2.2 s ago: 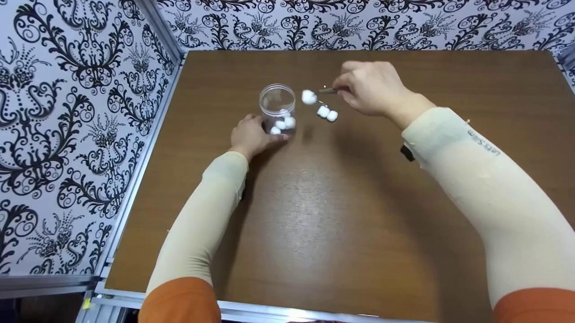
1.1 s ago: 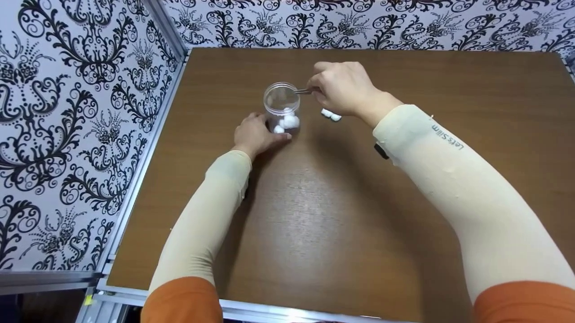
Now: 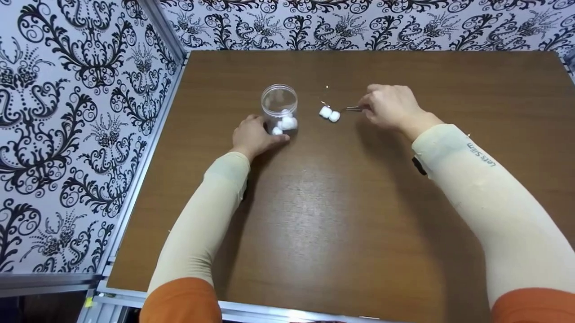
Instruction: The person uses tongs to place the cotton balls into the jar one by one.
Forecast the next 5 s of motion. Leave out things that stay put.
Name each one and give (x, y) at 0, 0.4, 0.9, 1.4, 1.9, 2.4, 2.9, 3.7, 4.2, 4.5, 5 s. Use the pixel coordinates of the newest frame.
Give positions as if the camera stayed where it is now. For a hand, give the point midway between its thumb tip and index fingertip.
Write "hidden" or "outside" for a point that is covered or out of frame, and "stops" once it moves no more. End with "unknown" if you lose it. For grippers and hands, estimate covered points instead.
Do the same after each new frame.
small metal tongs: (353, 109) (351, 110) (349, 111) (349, 114) (349, 114) (355, 108) (339, 87) (302, 95) (305, 93) (322, 91) (344, 102)
white cotton ball: (334, 117) (334, 117) (334, 117) (334, 117) (335, 117) (338, 113) (321, 91) (286, 103) (292, 115) stops
right hand: (366, 111) (364, 112) (361, 114) (360, 117) (363, 115) (367, 109) (350, 89) (312, 95) (316, 94) (334, 93) (354, 105)

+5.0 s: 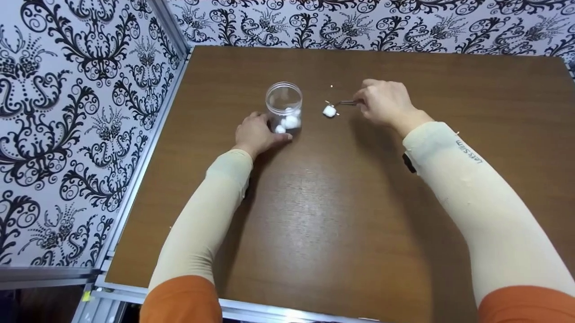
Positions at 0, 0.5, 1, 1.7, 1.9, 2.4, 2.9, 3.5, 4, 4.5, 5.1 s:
small metal tongs: (349, 102) (347, 106) (346, 105) (344, 110) (343, 109) (344, 109) (347, 107) (334, 84) (305, 86) (306, 92) (355, 114)
white cotton ball: (330, 111) (330, 111) (330, 111) (330, 111) (330, 111) (329, 112) (332, 111) (318, 91) (289, 94) (277, 120) (277, 120)
right hand: (359, 105) (360, 109) (359, 108) (354, 111) (353, 112) (353, 111) (356, 107) (346, 85) (317, 86) (315, 92) (364, 116)

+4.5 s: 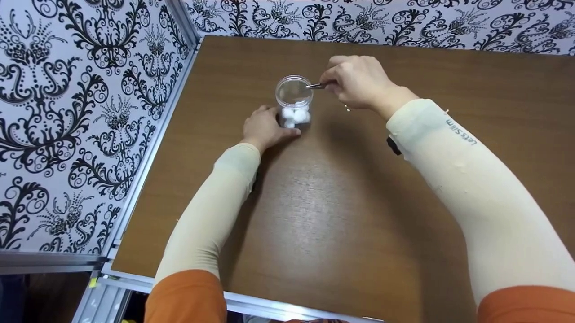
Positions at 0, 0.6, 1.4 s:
small metal tongs: (317, 86) (367, 111) (377, 134)
right hand: (327, 87) (377, 113) (388, 140)

